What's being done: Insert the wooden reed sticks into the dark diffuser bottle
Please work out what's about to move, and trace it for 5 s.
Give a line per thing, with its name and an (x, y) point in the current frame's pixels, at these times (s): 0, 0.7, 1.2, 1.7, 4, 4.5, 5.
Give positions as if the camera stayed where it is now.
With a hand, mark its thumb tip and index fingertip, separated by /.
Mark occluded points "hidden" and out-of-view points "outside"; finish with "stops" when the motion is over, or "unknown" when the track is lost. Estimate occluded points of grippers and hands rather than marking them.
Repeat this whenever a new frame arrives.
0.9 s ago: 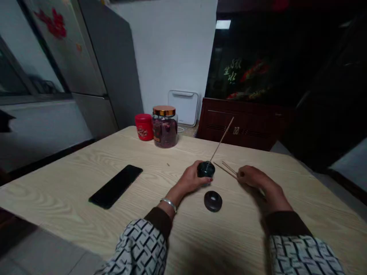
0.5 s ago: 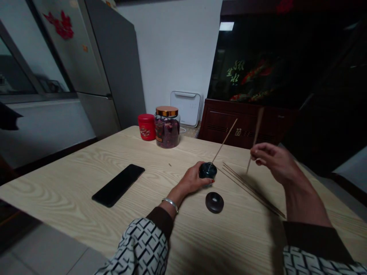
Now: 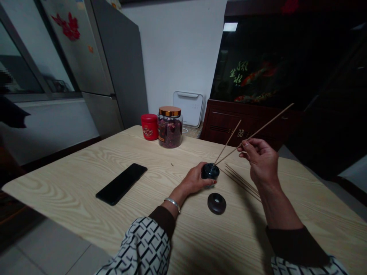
wooden reed stick: (255, 134) (223, 142) stops
wooden reed stick: hidden hidden (246, 183) (243, 162) (232, 143) stops
wooden reed stick: hidden hidden hidden hidden (245, 184) (266, 151) (252, 136)
right hand: (242, 142)/(246, 142) (241, 163)/(242, 166) (242, 185)/(240, 185) (243, 159)/(243, 158) (247, 186)/(246, 186) (263, 151)/(263, 148) (239, 142)/(243, 142)

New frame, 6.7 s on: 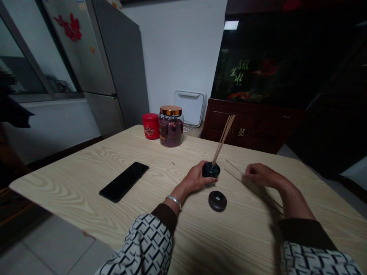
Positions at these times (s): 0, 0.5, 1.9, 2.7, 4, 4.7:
dark glass diffuser bottle: (211, 171) (211, 171) (211, 172) (211, 171) (214, 163) (214, 163)
wooden reed stick: (249, 179) (257, 135) (221, 139) (221, 139) hidden hidden
wooden reed stick: (249, 188) (249, 188) hidden (241, 136) hidden hidden
left hand: (216, 181)/(213, 165) (217, 181)/(212, 165) (216, 181)/(212, 165) (217, 181)/(212, 165) (204, 168)/(205, 160) (201, 130)/(204, 85)
right hand: (246, 175)/(248, 176) (252, 136)/(258, 136) unknown

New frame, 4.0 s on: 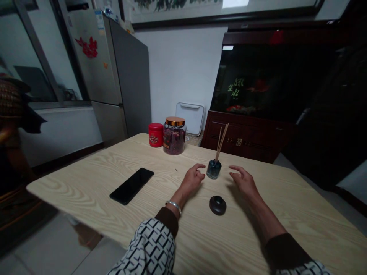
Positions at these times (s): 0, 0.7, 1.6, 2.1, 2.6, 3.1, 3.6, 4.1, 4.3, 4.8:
dark glass diffuser bottle: (214, 170) (214, 170) (215, 169) (214, 180) stops
round dark lid: (217, 205) (217, 205) (217, 205) (217, 205) (217, 205) (217, 202) (216, 162) (217, 167) stops
bunch of wooden reed sticks: (221, 142) (221, 142) (221, 142) (227, 147) (250, 189) (249, 195) stops
left hand: (206, 174)/(207, 167) (208, 142)/(209, 108) (204, 167)/(201, 158) (220, 189)/(216, 174) stops
right hand: (230, 170)/(229, 166) (312, 137)/(303, 102) (213, 162)/(215, 157) (222, 154)/(218, 160) (251, 192)/(253, 196) (218, 214)/(215, 199) (215, 164)/(219, 157) (215, 173)/(211, 164) (213, 172)/(212, 165) (211, 162)/(214, 156)

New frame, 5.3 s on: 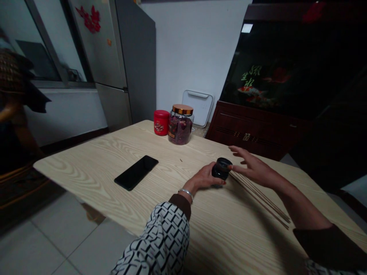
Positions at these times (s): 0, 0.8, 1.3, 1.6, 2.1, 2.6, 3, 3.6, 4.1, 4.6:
left hand: (225, 184)/(223, 167) (219, 186)/(210, 181) (223, 86)/(223, 131) (208, 116)/(210, 152) (214, 149)/(206, 161) (225, 183)/(221, 168) stops
right hand: (231, 162)/(228, 149) (239, 179)/(241, 192) outside/(345, 144) (342, 131)/(302, 168) (245, 152)/(244, 165) (225, 175)/(217, 158) (223, 169)/(219, 158) (219, 170)/(219, 151) (231, 171)/(217, 162) (218, 164)/(224, 162)

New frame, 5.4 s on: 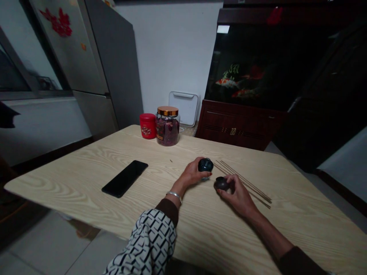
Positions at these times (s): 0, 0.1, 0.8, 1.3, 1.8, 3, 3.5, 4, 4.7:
wooden reed stick: hidden hidden hidden (241, 179) (257, 136) (213, 137) stops
wooden reed stick: hidden hidden hidden hidden hidden hidden (239, 177) (237, 175) (234, 135)
right hand: (220, 189)/(228, 184) (221, 190)/(226, 182) (241, 182)/(239, 184) (243, 184)/(240, 184) (249, 147)/(250, 145) (218, 153)/(219, 155) (238, 176)/(239, 175) (238, 174)/(237, 173) (231, 139)/(234, 138)

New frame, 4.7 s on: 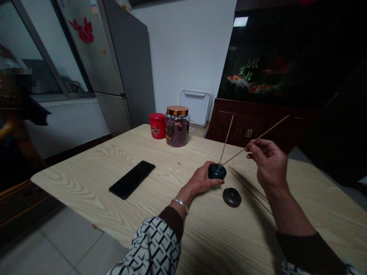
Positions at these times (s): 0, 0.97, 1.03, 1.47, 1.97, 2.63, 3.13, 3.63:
wooden reed stick: (255, 141) (233, 145) stops
wooden reed stick: hidden hidden (252, 188) (264, 165) (264, 140) (239, 147) stops

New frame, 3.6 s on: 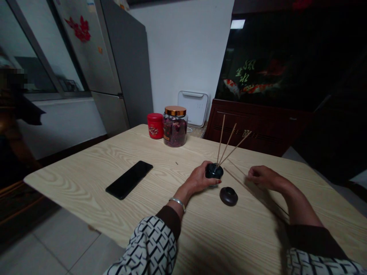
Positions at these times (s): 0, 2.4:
wooden reed stick: (252, 182) (234, 142)
right hand: (246, 179)/(252, 180) (245, 185)/(242, 183)

